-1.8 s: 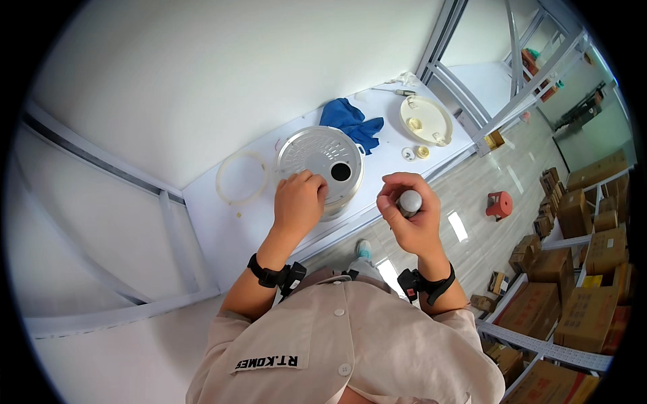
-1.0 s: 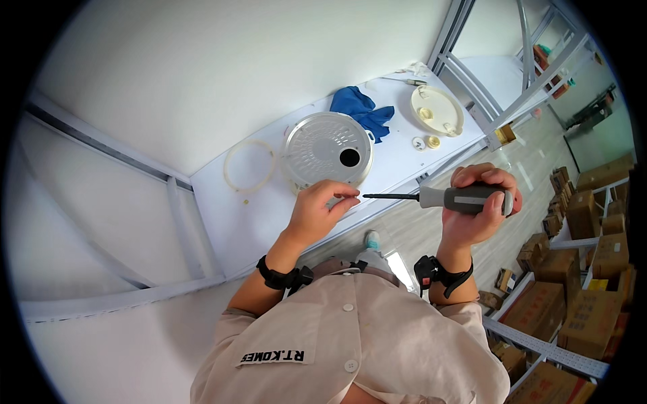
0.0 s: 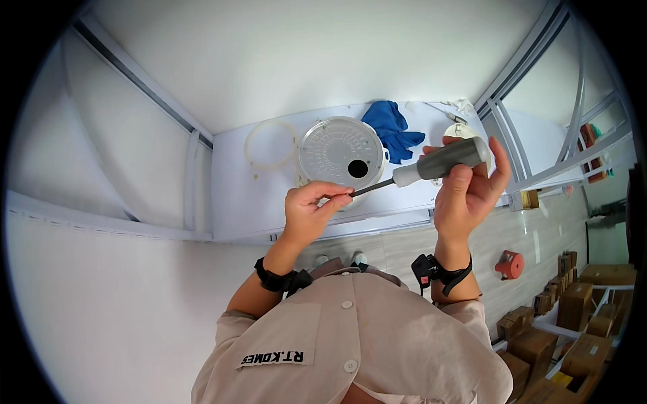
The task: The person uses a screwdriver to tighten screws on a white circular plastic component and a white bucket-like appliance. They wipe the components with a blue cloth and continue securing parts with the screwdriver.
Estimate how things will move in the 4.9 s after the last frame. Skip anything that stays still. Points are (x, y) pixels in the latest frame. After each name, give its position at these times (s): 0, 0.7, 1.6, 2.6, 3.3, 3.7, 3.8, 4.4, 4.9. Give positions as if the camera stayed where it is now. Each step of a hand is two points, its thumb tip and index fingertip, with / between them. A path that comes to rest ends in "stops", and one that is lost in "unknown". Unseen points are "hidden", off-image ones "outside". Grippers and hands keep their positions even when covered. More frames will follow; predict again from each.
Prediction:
gray-handled screwdriver: (423, 170) (432, 164) (413, 160) (385, 172) (375, 167) (372, 160) (367, 162) stops
left hand: (344, 197)/(342, 190) (347, 187)/(340, 180) (334, 181)/(330, 176) (353, 202)/(353, 171) (347, 199)/(350, 180) (347, 198)/(347, 186) stops
right hand: (459, 164)/(490, 135) (479, 160)/(495, 140) (445, 145)/(451, 136) (381, 178)/(402, 141) (371, 173)/(389, 127) (365, 165)/(379, 111) (365, 161)/(374, 106) (360, 164)/(369, 111) (352, 172)/(365, 125)

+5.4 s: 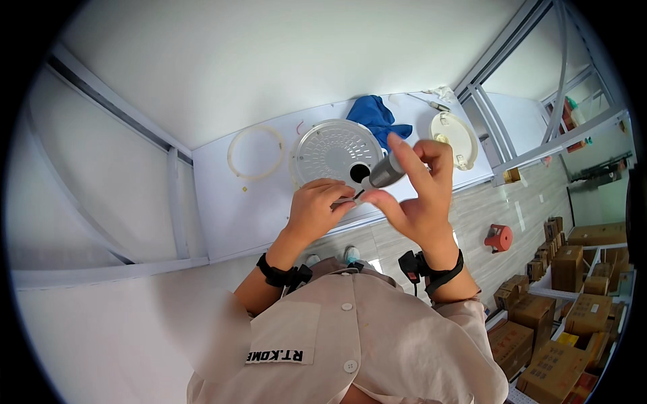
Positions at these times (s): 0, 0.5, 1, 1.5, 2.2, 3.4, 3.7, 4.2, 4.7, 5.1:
gray-handled screwdriver: (382, 174) (380, 173) (376, 182) (379, 177) (376, 175) (375, 196) (372, 208) (374, 211) (424, 221) (446, 234)
left hand: (351, 203)/(350, 193) (352, 203)/(350, 194) (352, 202)/(349, 194) (354, 201)/(351, 193) (355, 199)/(352, 193) (323, 208)/(325, 202) (310, 198)/(312, 191) (332, 196)/(333, 187) (345, 193)/(344, 190) (345, 193)/(348, 191)
right hand: (379, 181)/(397, 130) (368, 187)/(385, 142) (371, 195)/(378, 153) (371, 188)/(377, 151) (362, 189)/(382, 143) (365, 205)/(367, 177) (356, 210)/(361, 190) (361, 209)/(365, 190) (404, 215)/(411, 198) (470, 237)/(474, 210)

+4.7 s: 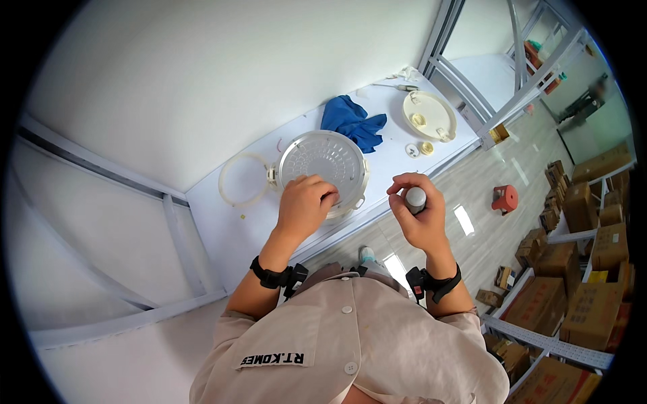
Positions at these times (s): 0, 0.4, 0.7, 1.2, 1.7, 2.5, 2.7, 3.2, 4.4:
gray-handled screwdriver: (414, 200) (436, 206) (420, 197) (417, 196) (409, 206) (367, 193) (362, 193) (360, 191) (364, 185)
left hand: (334, 195)/(332, 192) (333, 196)/(335, 192) (336, 202)/(338, 196) (336, 211)/(338, 203) (334, 220)/(337, 212) (342, 210)/(342, 196) stops
right hand: (394, 200)/(394, 181) (459, 200)/(457, 174) (457, 190)/(456, 167) (455, 181)/(455, 166) (444, 189)/(449, 170) (363, 206)/(383, 153) (353, 209)/(371, 155) (340, 207)/(362, 161) (342, 201)/(367, 156)

